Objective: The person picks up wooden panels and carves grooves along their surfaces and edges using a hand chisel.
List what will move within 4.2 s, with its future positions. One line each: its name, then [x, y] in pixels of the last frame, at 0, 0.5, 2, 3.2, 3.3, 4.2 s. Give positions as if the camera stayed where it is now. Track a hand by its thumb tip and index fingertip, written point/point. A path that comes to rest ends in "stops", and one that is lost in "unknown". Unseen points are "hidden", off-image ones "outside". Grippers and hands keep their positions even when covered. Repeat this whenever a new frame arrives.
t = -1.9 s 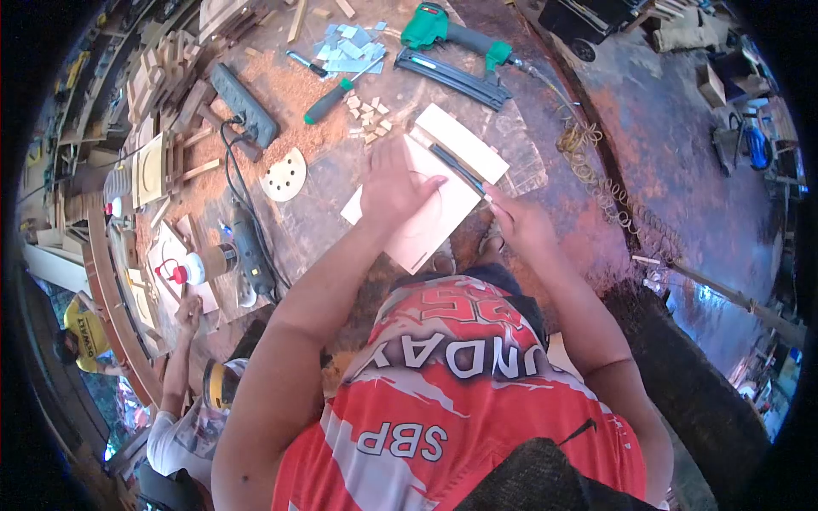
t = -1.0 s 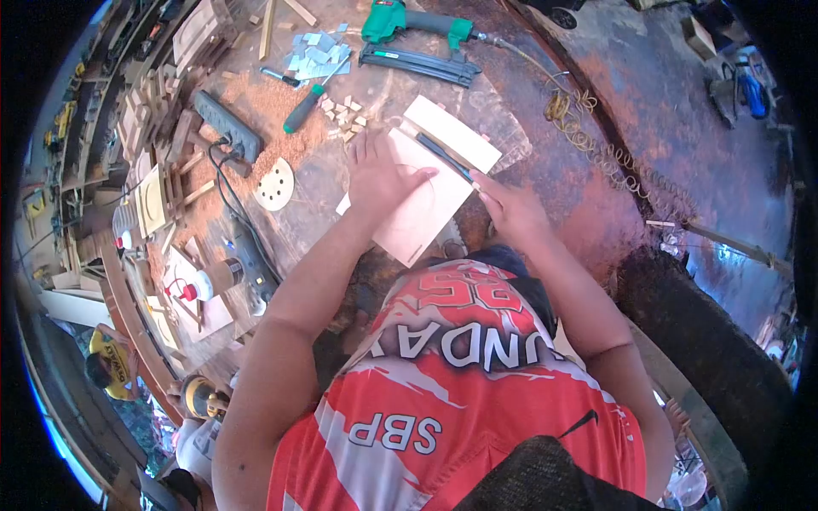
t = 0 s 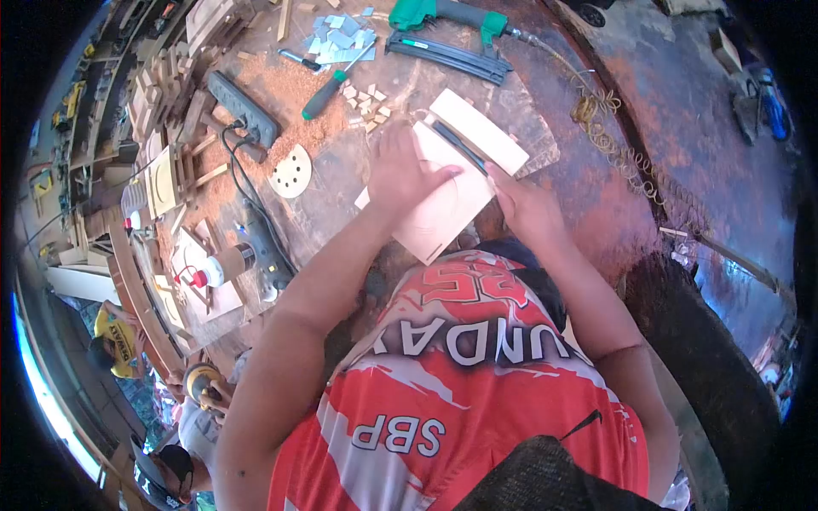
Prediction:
hand chisel with dark blade: [474, 158] [475, 157] [474, 164] [485, 126] [472, 119] [465, 102]
right hand: [497, 190]/[488, 165] [497, 184]/[489, 159] [494, 195]/[487, 164] [515, 119]/[508, 115] [506, 105]/[502, 104] [495, 81]/[488, 83]

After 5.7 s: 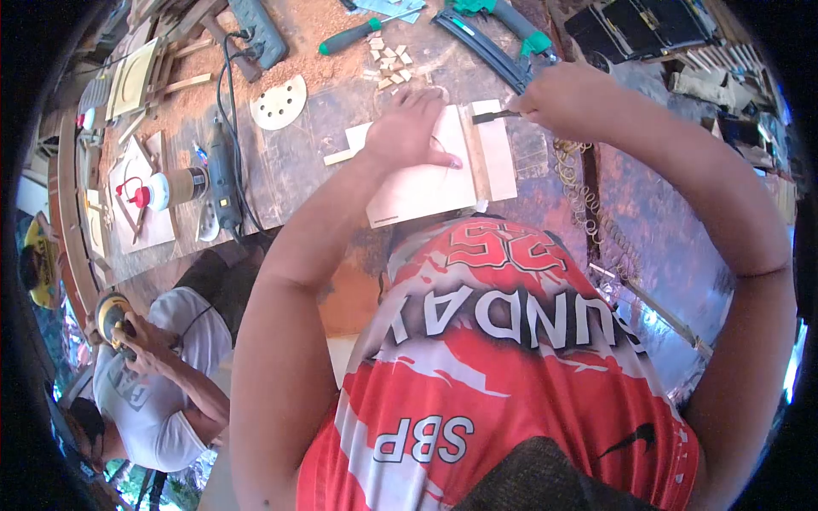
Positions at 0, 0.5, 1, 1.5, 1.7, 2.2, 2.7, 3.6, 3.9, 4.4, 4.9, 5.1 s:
hand chisel with dark blade: [509, 114] [510, 119] [505, 119] [503, 115] [506, 117] [501, 119] [501, 129] [495, 125] [506, 128] [499, 128] [507, 125] [495, 129]
right hand: [536, 111]/[526, 106] [540, 121]/[528, 111] [537, 125]/[525, 112] [532, 114]/[525, 110] [543, 121]/[529, 111] [535, 121]/[526, 117] [539, 134]/[528, 128] [529, 122]/[517, 117] [543, 132]/[528, 121] [530, 130]/[520, 121] [540, 125]/[521, 115] [521, 125]/[508, 115]

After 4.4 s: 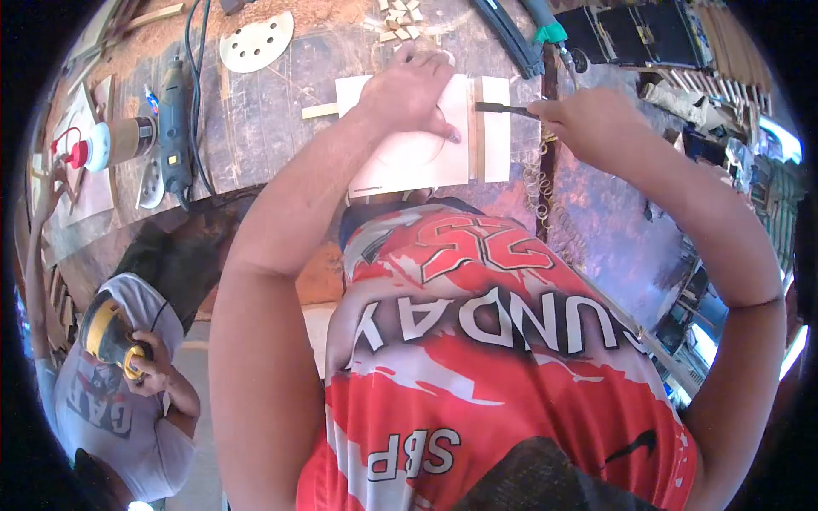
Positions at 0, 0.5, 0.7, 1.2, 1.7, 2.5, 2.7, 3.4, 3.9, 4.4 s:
hand chisel with dark blade: [521, 111] [531, 110] [520, 111] [541, 116] [554, 131] [544, 149] [544, 150] [552, 144] [528, 115] [531, 114]
grooved wooden panel with carved circle: [424, 132] [424, 132] [424, 132] [427, 132] [434, 130] [445, 131] [442, 131] [436, 120] [427, 114] [425, 113]
left hand: [448, 132]/[447, 60] [451, 130]/[449, 59] [450, 130]/[448, 59] [450, 130]/[449, 57] [471, 135]/[477, 83] [485, 134]/[483, 93] [481, 150]/[478, 120] [466, 82]/[460, 57] stops
right hand: [557, 121]/[543, 109] [568, 118]/[547, 103] [552, 114]/[535, 100] [576, 130]/[559, 107] [580, 165]/[573, 144] [566, 183]/[557, 164] [567, 188]/[557, 168] [585, 170]/[572, 143] [564, 123]/[552, 113] [566, 119]/[550, 106]

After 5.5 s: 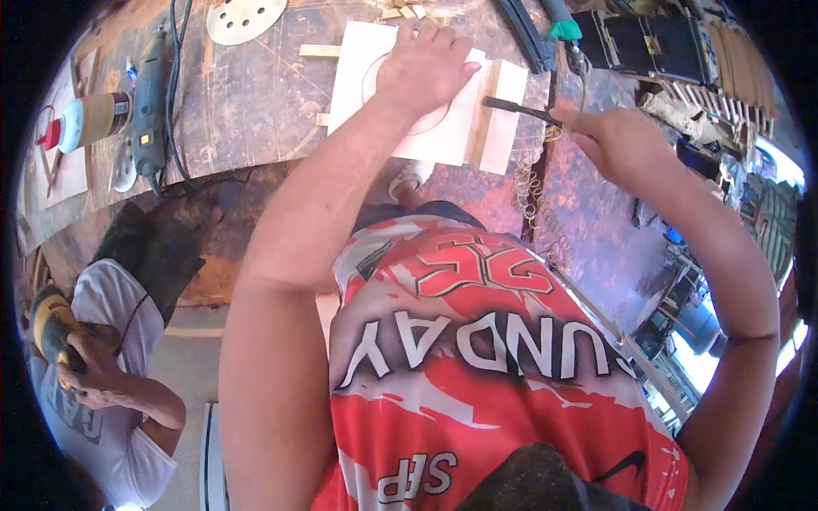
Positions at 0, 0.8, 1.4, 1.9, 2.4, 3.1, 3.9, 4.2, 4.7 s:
hand chisel with dark blade: [539, 115] [537, 131] [537, 172] [474, 133] [470, 110] [468, 126] [475, 127] [497, 124] [529, 85]
grooved wooden panel with carved circle: [424, 98] [427, 100] [424, 101] [430, 108] [440, 101] [438, 101] [436, 102] [435, 104] [448, 110]
left hand: [471, 63]/[461, 40] [437, 107]/[432, 52] [446, 84]/[452, 35] [401, 133]/[371, 69] [421, 154]/[443, 109] unknown
right hand: [578, 129]/[563, 112] [578, 142]/[560, 128] [563, 224]/[566, 187] [488, 190]/[497, 147] [502, 172]/[493, 129] [488, 173]/[484, 128] [499, 167]/[489, 134] [529, 166]/[523, 126] [574, 103]/[561, 79]

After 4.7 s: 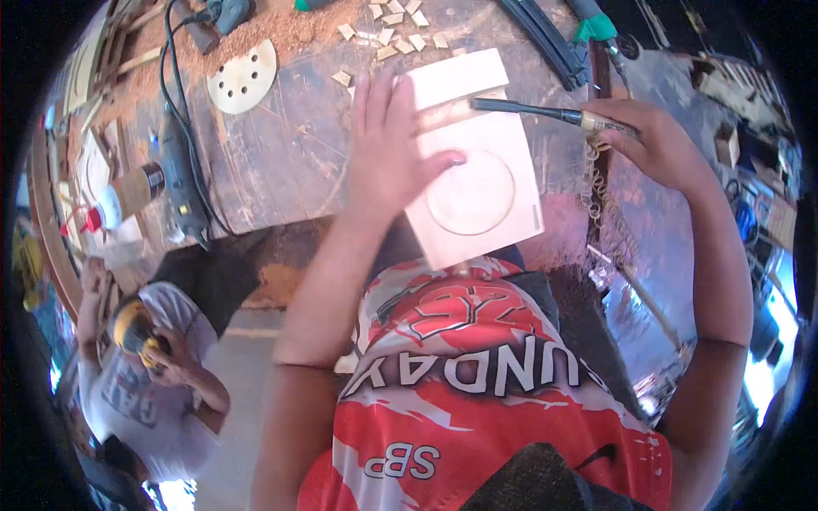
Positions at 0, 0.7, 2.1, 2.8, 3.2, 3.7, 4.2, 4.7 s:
hand chisel with dark blade: [555, 114] [540, 130] [541, 127] [544, 137] stops
grooved wooden panel with carved circle: [461, 160] [456, 158] [453, 156] [454, 155] [471, 153] stops
left hand: [457, 151]/[404, 74] [470, 155]/[378, 116] [462, 152]/[379, 103] [464, 157]/[380, 102] [494, 151]/[494, 58] stops
right hand: [609, 133]/[592, 102] [592, 158]/[568, 132] [589, 150]/[567, 126] [591, 163]/[570, 139] [590, 168]/[573, 141] [593, 171]/[573, 143] [588, 165]/[571, 138] [589, 165]/[569, 139]

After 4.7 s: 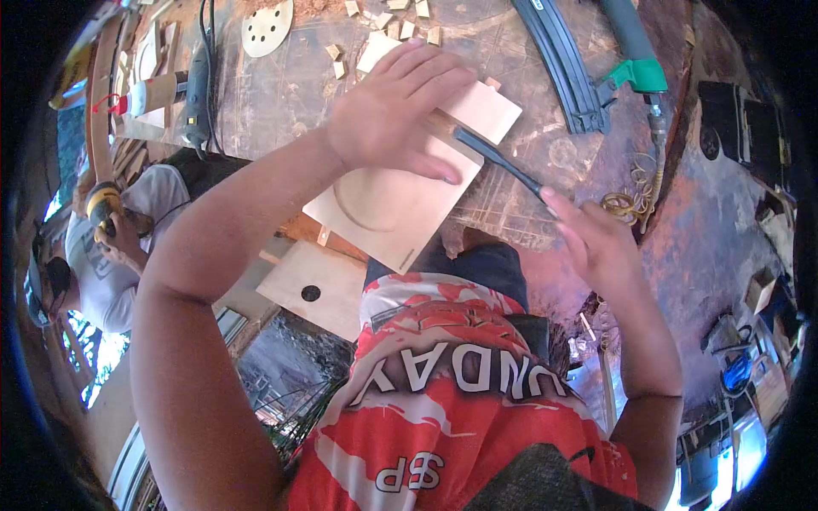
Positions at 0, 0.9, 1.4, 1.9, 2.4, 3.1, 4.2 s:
hand chisel with dark blade: [518, 174] [535, 187] [527, 185] [535, 193] [529, 180] [535, 185] [542, 185]
right hand: [563, 229]/[545, 188] [577, 241]/[562, 200] [568, 239]/[553, 200] [574, 248]/[561, 210] [567, 235]/[554, 192] [574, 239]/[560, 198] [584, 235]/[571, 195]

